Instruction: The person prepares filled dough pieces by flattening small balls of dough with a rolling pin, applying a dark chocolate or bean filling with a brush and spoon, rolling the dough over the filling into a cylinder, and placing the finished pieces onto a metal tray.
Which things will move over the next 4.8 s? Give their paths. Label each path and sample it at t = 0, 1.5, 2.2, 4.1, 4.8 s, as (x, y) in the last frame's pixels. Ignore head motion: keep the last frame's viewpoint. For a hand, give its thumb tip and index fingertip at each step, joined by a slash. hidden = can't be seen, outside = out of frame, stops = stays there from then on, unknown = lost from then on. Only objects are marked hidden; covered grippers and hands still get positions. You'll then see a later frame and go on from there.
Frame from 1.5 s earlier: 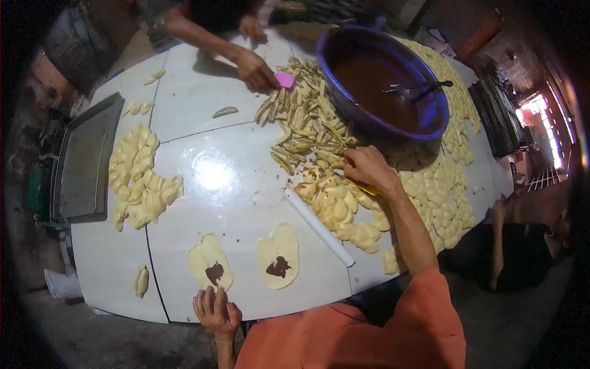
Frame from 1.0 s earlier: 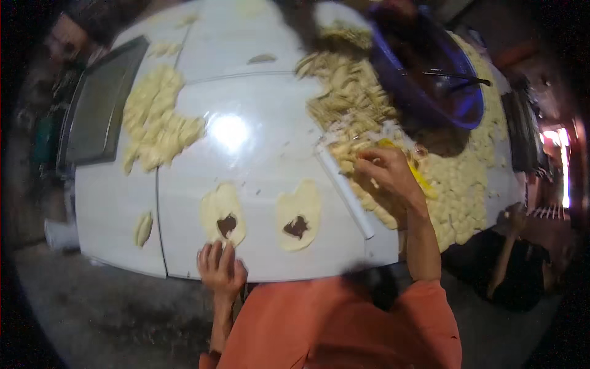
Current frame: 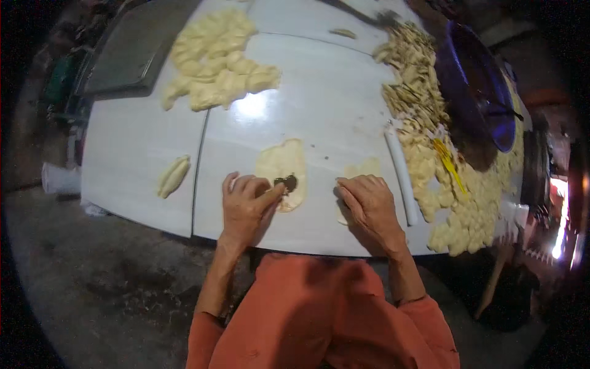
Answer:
chocolate-filled dough piece: (360, 180) (369, 182) (368, 177) (382, 163) (379, 157)
left hand: (275, 198)/(280, 186) (331, 206)/(339, 195) (337, 192)/(344, 183) (351, 168)/(359, 156) (347, 159)/(350, 154)
right hand: (340, 194)/(339, 185) (363, 212)/(366, 196) (362, 198)/(366, 187) (373, 183)/(371, 167) (373, 171)/(375, 161)

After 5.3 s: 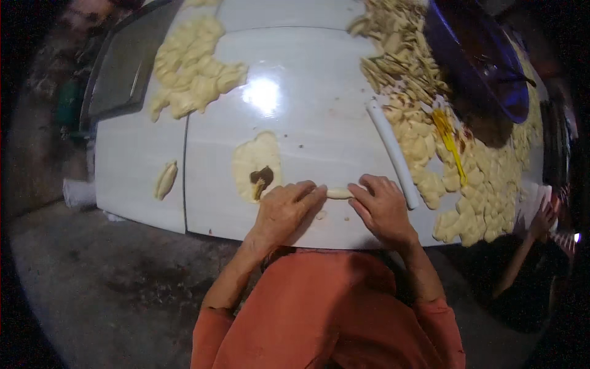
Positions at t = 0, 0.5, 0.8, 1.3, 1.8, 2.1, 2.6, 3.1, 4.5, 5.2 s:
chocolate-filled dough piece: (338, 193) (317, 193) stops
chocolate-filled dough piece: (257, 167) (258, 169) (261, 166) (265, 166) (264, 161) (263, 159) (264, 155) (271, 152) (265, 144) (261, 135)
banana slice: (258, 189) (260, 190) (265, 183) (269, 184) hidden hidden hidden hidden hidden hidden
left hand: (315, 201)/(320, 192) (259, 212)/(249, 202) (264, 188)/(260, 184) (258, 203)/(256, 197) (237, 173)/(234, 167) (254, 186)/(252, 174) (248, 177)/(249, 168) (259, 181)/(256, 147) (250, 158)/(249, 142) (246, 145)/(245, 128)
right hand: (354, 202)/(352, 186) (279, 201)/(273, 189) (276, 189)/(272, 181) (287, 201)/(285, 196) (294, 175)/(293, 166) (284, 185)/(281, 172) (293, 166)/(298, 157) (285, 170)/(286, 144) (285, 153)/(280, 137) (282, 140)/(275, 124)

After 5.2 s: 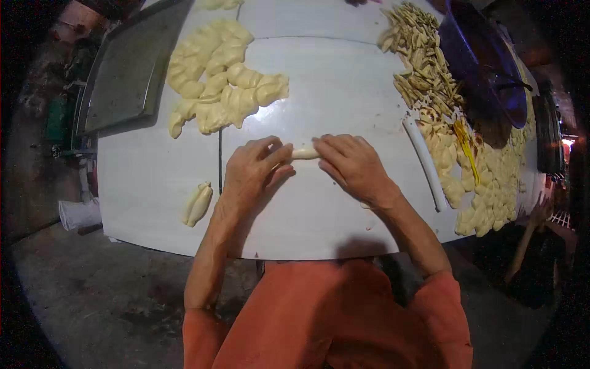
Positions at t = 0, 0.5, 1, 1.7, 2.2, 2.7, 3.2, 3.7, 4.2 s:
chocolate-filled dough piece: (390, 211) (390, 211) (398, 205) (222, 151) (145, 87) (149, 86) (141, 91) stops
chocolate-filled dough piece: (304, 152) (359, 171) (384, 195) (239, 135) (149, 84) (149, 85) (136, 90) stops
double-roll dough pastry: (196, 204) (196, 204) (196, 204) (196, 204) (196, 204) (196, 204) (196, 204) (196, 204) (194, 191)
left hand: (287, 163)/(287, 145) (332, 179)/(334, 167) (369, 206)/(371, 192) (219, 157)/(214, 140) (148, 99)/(145, 98) (150, 97)/(145, 94) (125, 209)/(120, 200) (204, 220)/(179, 196) (185, 205)/(183, 193)
right hand: (326, 156)/(319, 141) (381, 171)/(375, 163) (395, 206)/(397, 189) (270, 129)/(262, 113) (161, 68)/(153, 65) (158, 69)/(150, 66) (290, 218)/(302, 180) (272, 201)/(266, 168) (197, 179)/(196, 166)

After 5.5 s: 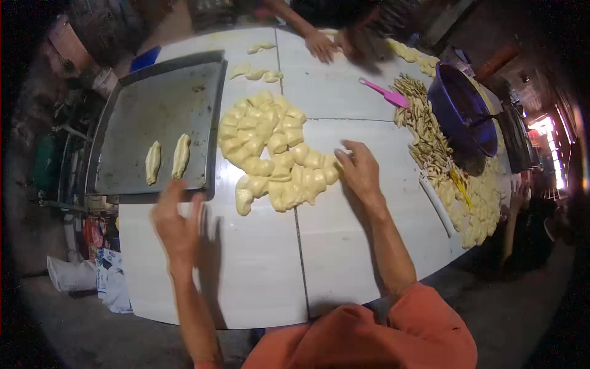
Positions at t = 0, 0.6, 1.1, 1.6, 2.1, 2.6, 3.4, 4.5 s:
plain dough piece: (327, 170) (333, 171) (369, 195) (369, 192) (385, 193) (383, 192) (380, 191) (382, 218)
left hand: (197, 195)/(183, 179) (313, 181)/(315, 160) (311, 175)/(312, 156) (315, 178)/(315, 159) (331, 183)/(332, 178) (330, 176)/(332, 175) (373, 195)/(367, 187) (386, 215)/(380, 210)
right hand: (331, 152)/(335, 141) (332, 174)/(332, 162) (379, 205)/(376, 199) (380, 191)/(384, 175) (340, 183)/(344, 181) (364, 183)/(361, 187) (387, 186)/(383, 181) (394, 220)/(387, 213)

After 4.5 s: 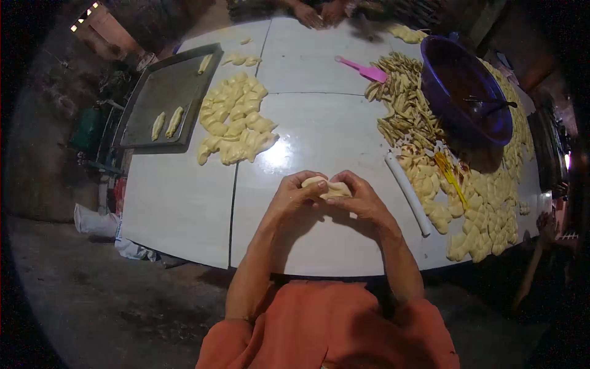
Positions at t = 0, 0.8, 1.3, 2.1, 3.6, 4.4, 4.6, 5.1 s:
white rolling pin: (408, 194) (408, 194) (408, 194) (408, 194) (400, 181) (310, 187) (307, 199) (306, 244)
plain dough piece: (318, 185) (303, 188) (277, 197) (306, 221) stops
plain dough piece: hidden (325, 190) (395, 182) (334, 154) stops
left hand: (323, 183)/(324, 181) (315, 189)/(315, 190) (285, 196)/(286, 188) (302, 219)/(299, 208) (312, 257)/(308, 227) (291, 167)/(284, 144) (290, 182)/(291, 155) (296, 249)/(288, 220)
right hand: (333, 191)/(330, 184) (314, 193)/(315, 192) (383, 174)/(383, 157) (306, 213)/(306, 211) (409, 204)/(414, 189) (322, 168)/(332, 142) (323, 217)/(323, 192) (321, 256)/(317, 232)

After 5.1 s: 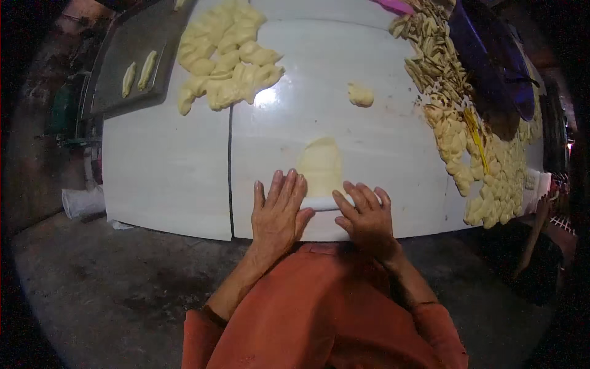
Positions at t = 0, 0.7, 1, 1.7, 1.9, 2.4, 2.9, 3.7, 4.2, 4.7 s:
white rolling pin: (321, 203) (314, 130) (394, 109) (411, 117) (411, 117) (411, 117) (410, 115) (374, 169) (373, 138) (374, 188)
plain dough piece: (320, 172) (320, 172) (322, 172) (318, 160) (313, 166) stops
plain dough piece: (360, 95) (360, 95) (360, 95) (390, 154) (387, 171) (383, 169) (388, 172) (394, 161) stops
left hand: (309, 208)/(298, 175) (294, 88)/(286, 60) (307, 145)/(306, 117) (334, 178)/(337, 147) (369, 206)/(375, 177) (379, 204)/(364, 166) (381, 206)/(374, 169) (361, 164)/(346, 135) (359, 114)/(347, 79) (365, 188)/(358, 157)
right hand: (337, 214)/(334, 189) (334, 129)/(335, 102) (394, 138)/(403, 118) (388, 148)/(387, 144) (387, 172)/(387, 159) (378, 208)/(380, 161) (399, 165)/(406, 138) (393, 159)/(394, 134) (392, 155)/(388, 128) (384, 201)/(385, 172)

